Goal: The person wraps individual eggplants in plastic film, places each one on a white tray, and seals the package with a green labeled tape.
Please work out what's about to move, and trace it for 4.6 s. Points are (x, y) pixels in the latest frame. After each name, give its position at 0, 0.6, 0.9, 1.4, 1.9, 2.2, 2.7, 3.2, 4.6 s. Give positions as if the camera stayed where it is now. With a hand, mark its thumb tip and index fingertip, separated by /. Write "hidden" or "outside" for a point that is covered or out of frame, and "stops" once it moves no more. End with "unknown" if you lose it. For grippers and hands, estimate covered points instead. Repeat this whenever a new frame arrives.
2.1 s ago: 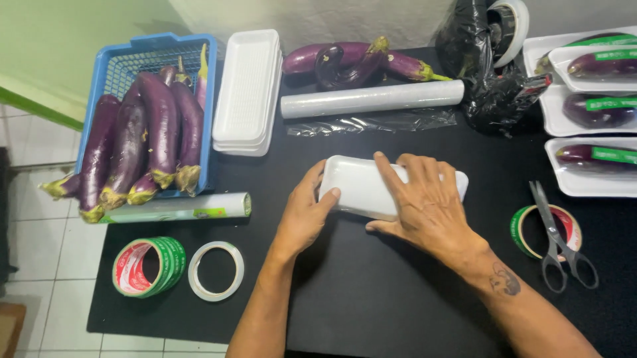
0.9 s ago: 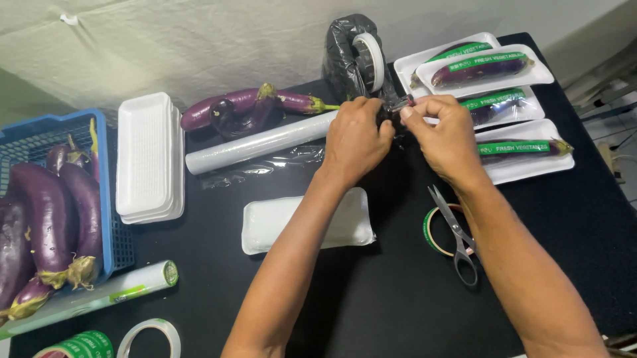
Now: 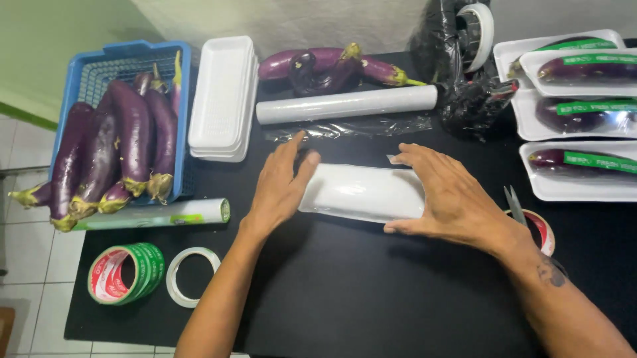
film-wrapped white foam tray: (362, 193) (373, 200) (366, 206) (367, 217) (375, 218) (386, 213) (381, 202) stops
left hand: (313, 155)/(302, 132) (333, 232)/(314, 165) (341, 246)/(312, 174) (343, 244)/(310, 187) (353, 242)/(334, 190) (349, 245)/(335, 192) (340, 229)/(317, 169) (341, 222)/(317, 177) (339, 228)/(318, 160)
right hand: (391, 233)/(395, 161) (388, 245)/(399, 174) (357, 217)/(355, 212) (326, 206)/(344, 213) (334, 206)/(367, 212) (358, 199)/(397, 212) (526, 60)/(515, 69) (494, 69)/(490, 85) (412, 184)/(414, 191)

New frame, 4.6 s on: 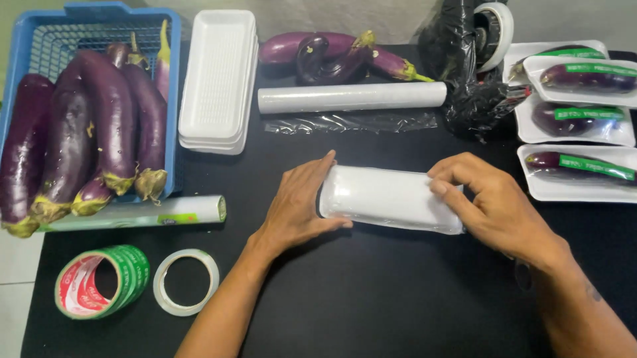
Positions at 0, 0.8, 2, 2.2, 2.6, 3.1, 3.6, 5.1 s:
film-wrapped white foam tray: (390, 199) (383, 209) (382, 213) (373, 226) (379, 232) (381, 234) (381, 234) (346, 243)
left hand: (351, 227)/(332, 155) (362, 236)/(351, 177) (338, 199)/(314, 145) (329, 190)/(308, 147) (351, 198)/(325, 152) (351, 200)/(332, 156) (350, 201)/(335, 160) (356, 236)/(348, 166)
right hand: (437, 185)/(436, 191) (361, 226)/(370, 223) (381, 192)/(401, 187) (379, 193)/(381, 204) (532, 63)/(520, 76) (508, 71)/(503, 91) (529, 89)/(528, 115) (381, 221)/(377, 223)

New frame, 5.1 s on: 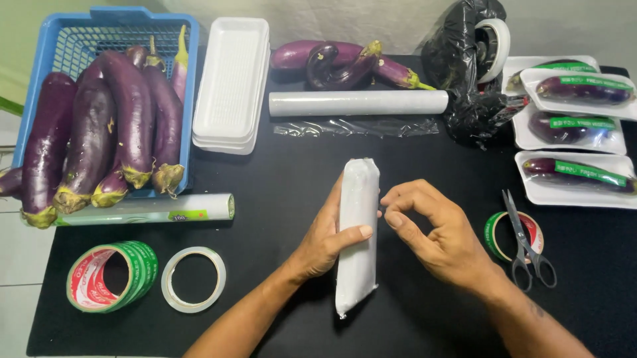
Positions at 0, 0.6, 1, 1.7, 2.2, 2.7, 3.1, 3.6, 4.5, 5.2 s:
film-wrapped white foam tray: (358, 237) (359, 237) (357, 224) (359, 220) (359, 220) (359, 220) (357, 213) (364, 218) (365, 216) (351, 217)
left hand: (369, 229)/(359, 165) (366, 219)/(355, 164) (357, 172)/(369, 185) (487, 120)/(505, 70) (526, 97)/(501, 82) (525, 109)/(504, 66) (368, 271)/(316, 209) (378, 276)/(335, 230) (375, 272)/(346, 209) (377, 275)/(355, 223)
right hand: (392, 216)/(388, 218) (370, 200)/(384, 212) (372, 193)/(383, 193) (503, 84)/(501, 89) (508, 117)/(506, 124) (522, 120)/(524, 130) (405, 219)/(405, 227) (349, 223)/(363, 237) (366, 224)/(385, 253) (372, 227)/(379, 246)

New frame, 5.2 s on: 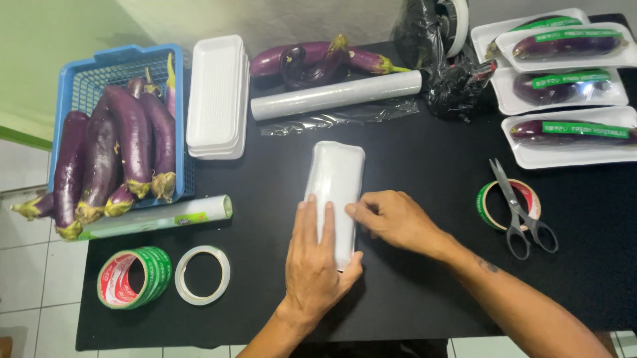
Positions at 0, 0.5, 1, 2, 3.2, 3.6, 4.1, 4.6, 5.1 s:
film-wrapped white foam tray: (333, 202) (324, 191) (324, 191) (324, 191) (337, 189) stops
left hand: (360, 253)/(331, 205) (428, 177)/(415, 130) (463, 95)/(454, 71) (474, 66)/(453, 69) (358, 244)/(304, 207) (358, 244)/(313, 205) (355, 243)/(313, 205) (350, 245)/(308, 207) (339, 250)/(304, 207)
right hand: (349, 208)/(360, 226) (500, 44)/(497, 42) (492, 53)/(493, 72) (480, 112)/(484, 125) (318, 203)/(340, 206) (326, 205)/(354, 209) (330, 202)/(354, 215) (319, 202)/(381, 218) (452, 135)/(457, 152)

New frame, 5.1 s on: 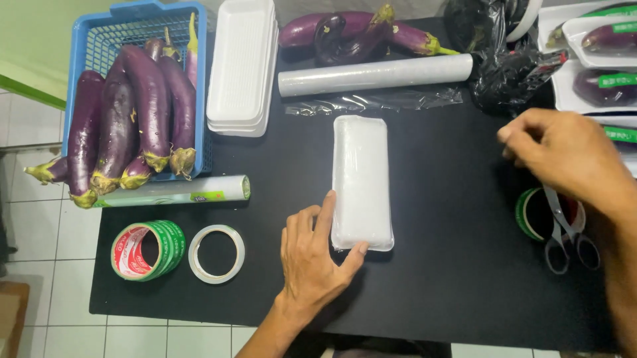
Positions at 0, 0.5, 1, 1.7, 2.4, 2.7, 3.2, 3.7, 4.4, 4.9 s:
film-wrapped white foam tray: (361, 183) (354, 183) (354, 183) (354, 183) (364, 176) (364, 176) (360, 178) (375, 199) (369, 208) (369, 208)
left hand: (364, 244)/(330, 195) (518, 101)/(512, 52) (533, 62)/(505, 64) (468, 81)/(457, 61) (357, 243)/(337, 201) (357, 246)/(342, 208) (388, 254)/(321, 204) (339, 267)/(329, 201) (522, 88)/(530, 21) (518, 78)/(526, 18)
right hand: (500, 131)/(502, 150) (534, 36)/(532, 46) (540, 73)/(539, 84) (521, 128)/(521, 137) (351, 233)/(360, 236) (352, 229)/(373, 229) (369, 123)/(376, 111) (428, 176)/(433, 171) (534, 39)/(530, 50) (541, 74)/(543, 86)

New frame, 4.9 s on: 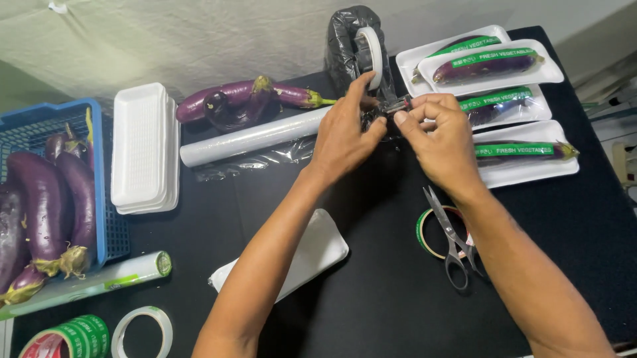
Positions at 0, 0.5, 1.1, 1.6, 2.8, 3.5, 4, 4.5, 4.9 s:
film-wrapped white foam tray: (284, 261) (284, 261) (284, 261) (275, 264) (269, 273) (281, 260) (281, 260) (281, 260) (278, 266)
left hand: (383, 121)/(372, 73) (397, 103)/(373, 73) (311, 150)/(307, 116) (256, 325)/(205, 266) (233, 327)/(204, 296) (384, 128)/(373, 107) (394, 106)/(375, 106) (373, 130)/(356, 103) (262, 319)/(220, 266)
right hand: (399, 115)/(406, 124) (401, 118)/(404, 129) (380, 190)/(393, 200) (225, 321)/(236, 317) (273, 258)/(293, 251) (389, 89)/(390, 91) (400, 117)/(403, 125) (400, 131)/(407, 148) (317, 235)/(326, 238)

